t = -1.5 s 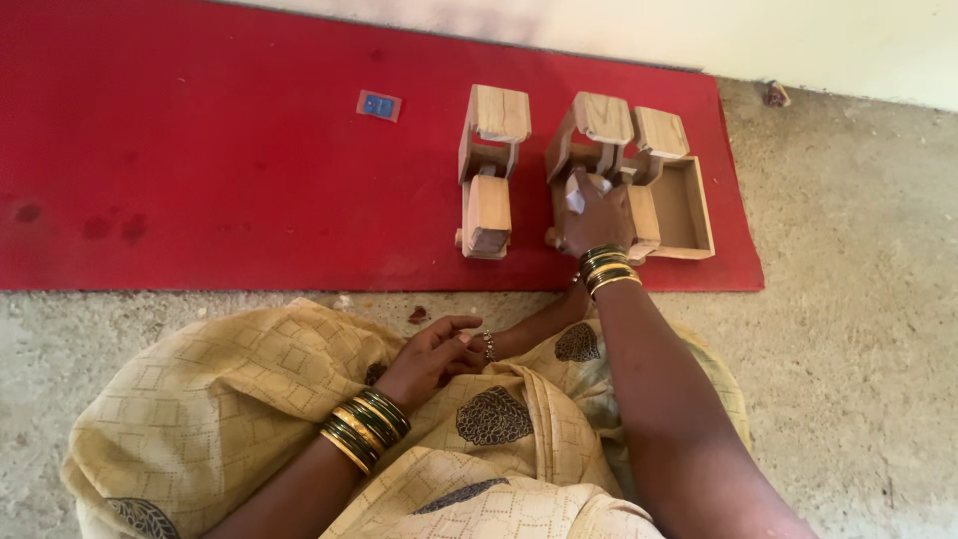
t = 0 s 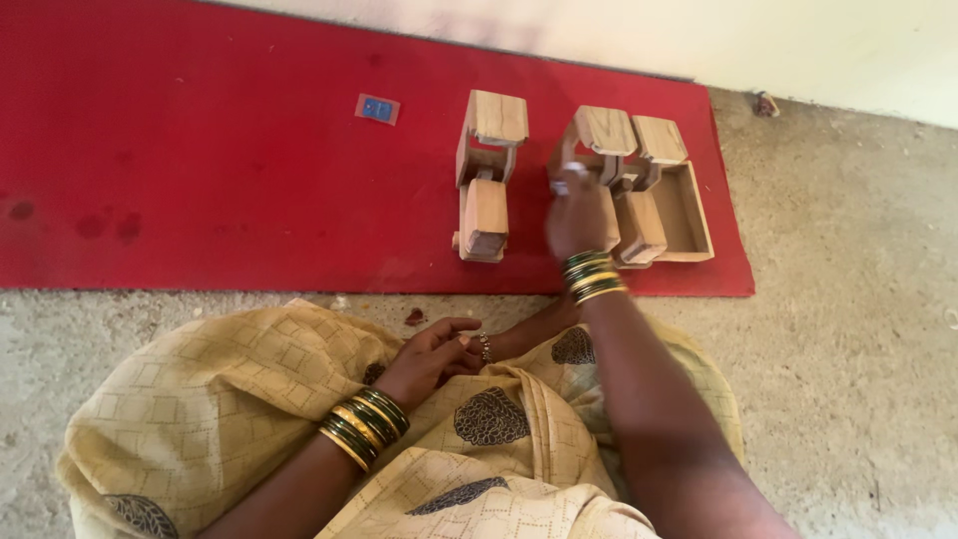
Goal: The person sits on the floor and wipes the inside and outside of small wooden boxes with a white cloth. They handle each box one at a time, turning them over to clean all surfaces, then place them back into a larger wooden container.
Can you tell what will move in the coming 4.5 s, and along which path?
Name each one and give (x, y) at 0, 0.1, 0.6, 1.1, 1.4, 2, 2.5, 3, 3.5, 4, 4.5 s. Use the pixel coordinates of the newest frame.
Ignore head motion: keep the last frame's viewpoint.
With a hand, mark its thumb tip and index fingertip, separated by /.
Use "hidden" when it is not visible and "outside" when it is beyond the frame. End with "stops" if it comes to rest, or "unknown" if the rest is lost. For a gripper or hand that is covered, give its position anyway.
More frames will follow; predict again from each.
wooden toy tractor: (488, 174) (488, 174) (494, 172) (474, 238) (436, 306) (486, 303) (497, 312) (500, 317) (487, 309) stops
small white cloth: (567, 177) (521, 179) (492, 191) (510, 226) (475, 298) (436, 311) (461, 273) (470, 272) (479, 271) (477, 279) (467, 271)
left hand: (464, 341)/(477, 326) (465, 339)/(477, 326) (454, 332)/(469, 321) (413, 275)/(434, 268) (425, 271)/(446, 264) (404, 266)/(444, 285) (417, 275)/(442, 289) (419, 280)/(442, 289) (406, 270)/(438, 284) (408, 272)/(443, 286) (412, 284)/(449, 295)
right hand: (558, 192)/(558, 173) (510, 211)/(515, 181) (461, 239)/(486, 176) (485, 273)/(503, 213) (468, 328)/(472, 280) (446, 328)/(426, 324) (484, 295)/(462, 274) (496, 329)/(447, 285) (489, 284)/(490, 261) (469, 310)/(460, 279) (476, 299)/(466, 275)

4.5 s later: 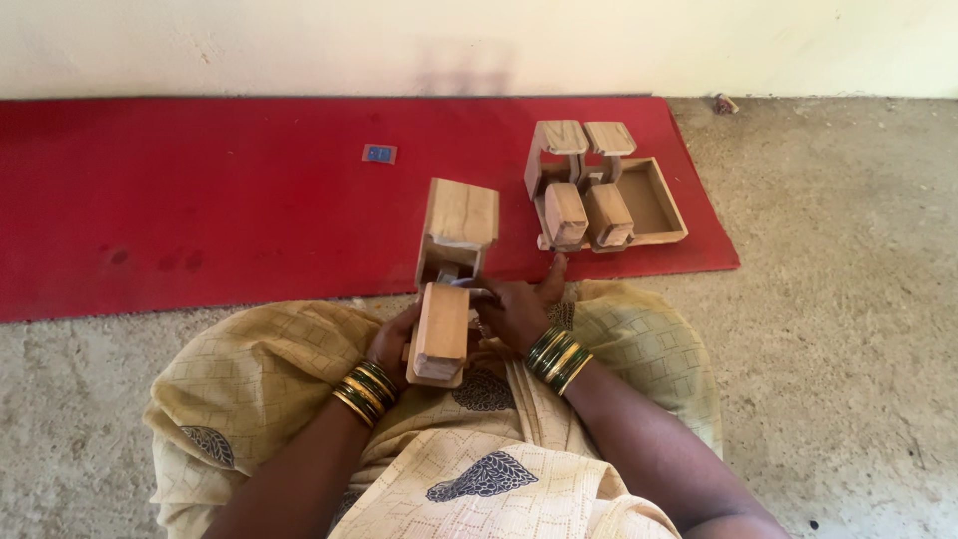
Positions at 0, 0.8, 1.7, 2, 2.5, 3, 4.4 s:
small white cloth: (467, 284) (475, 263) (468, 261) (472, 266) (480, 261) (486, 274) (478, 271)
right hand: (477, 307)/(467, 288) (485, 278)/(477, 256) (482, 287)/(472, 250) (479, 299)/(462, 257) (484, 292)/(467, 254) (486, 302)/(486, 257) (497, 288)/(478, 262)

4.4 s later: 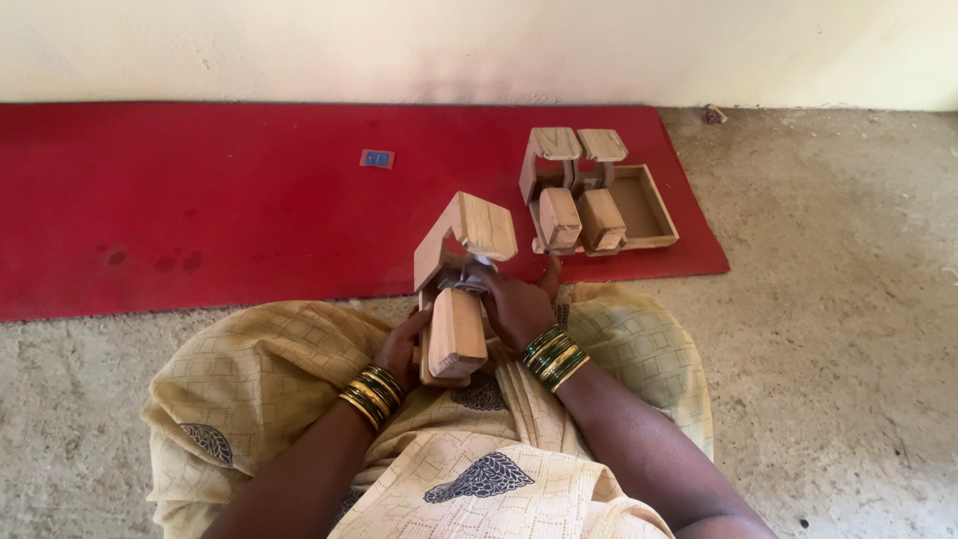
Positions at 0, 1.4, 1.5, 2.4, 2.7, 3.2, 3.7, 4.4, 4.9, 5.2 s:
wooden toy tractor: (458, 284) (459, 288) (458, 287) (450, 282) (447, 281) (447, 281) (445, 282) (423, 273) (426, 274) (441, 276)
small white cloth: (474, 274) (473, 274) (471, 273) (462, 270) (459, 270) (456, 273) (457, 278) (467, 330) (427, 367) (468, 311)
left hand: (428, 306)/(451, 314) (427, 309)/(450, 312) (427, 310)/(449, 313) (420, 304)/(445, 310) (418, 305)/(443, 309) (417, 305)/(444, 310) (416, 306)/(445, 312) (398, 298)/(437, 300) (405, 300)/(443, 300) (416, 311)/(442, 313)
right hand: (493, 290)/(475, 265) (470, 301)/(445, 273) (478, 306)/(453, 269) (470, 305)/(459, 267) (465, 304)/(459, 269) (462, 315)/(461, 285) (463, 334)/(458, 292) (463, 343)/(457, 323) (439, 366)/(427, 364) (470, 308)/(466, 285)

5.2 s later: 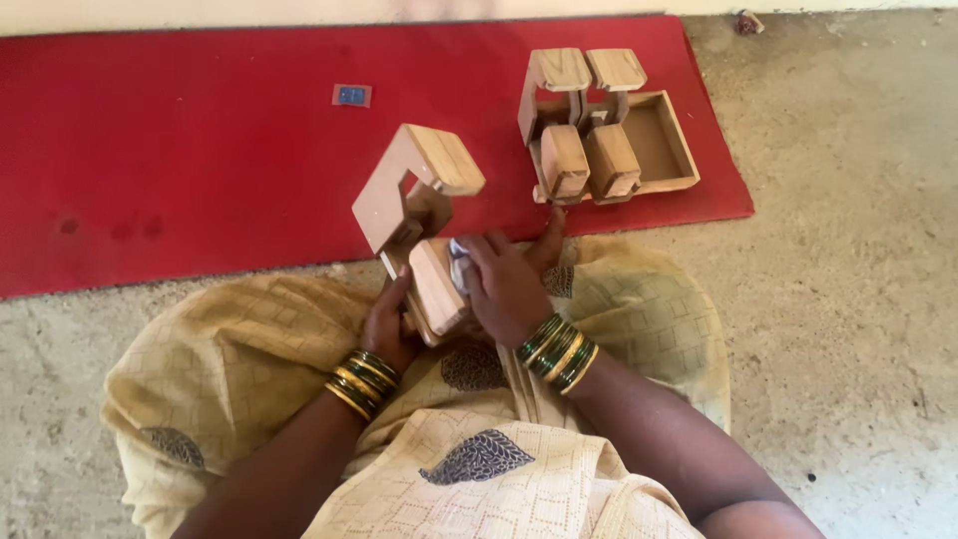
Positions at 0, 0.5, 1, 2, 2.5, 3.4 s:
wooden toy tractor: (424, 234) (450, 200) (507, 137) (504, 130) stops
small white cloth: (460, 266) (491, 221) (501, 178) hidden hidden (464, 280)
shallow wooden tray: (656, 142) (656, 142) (656, 142) (658, 152) (670, 151) (385, 243)
left hand: (404, 266)/(434, 265) (413, 263)/(458, 275) (421, 285)/(447, 286) (423, 288)/(449, 287) (410, 279)/(442, 277) (290, 201)/(344, 198)
right hand: (462, 263)/(457, 237) (455, 243)/(467, 202) (494, 191)/(502, 163) (653, 188)/(650, 179) (642, 200)/(650, 183) (456, 317)/(452, 296)

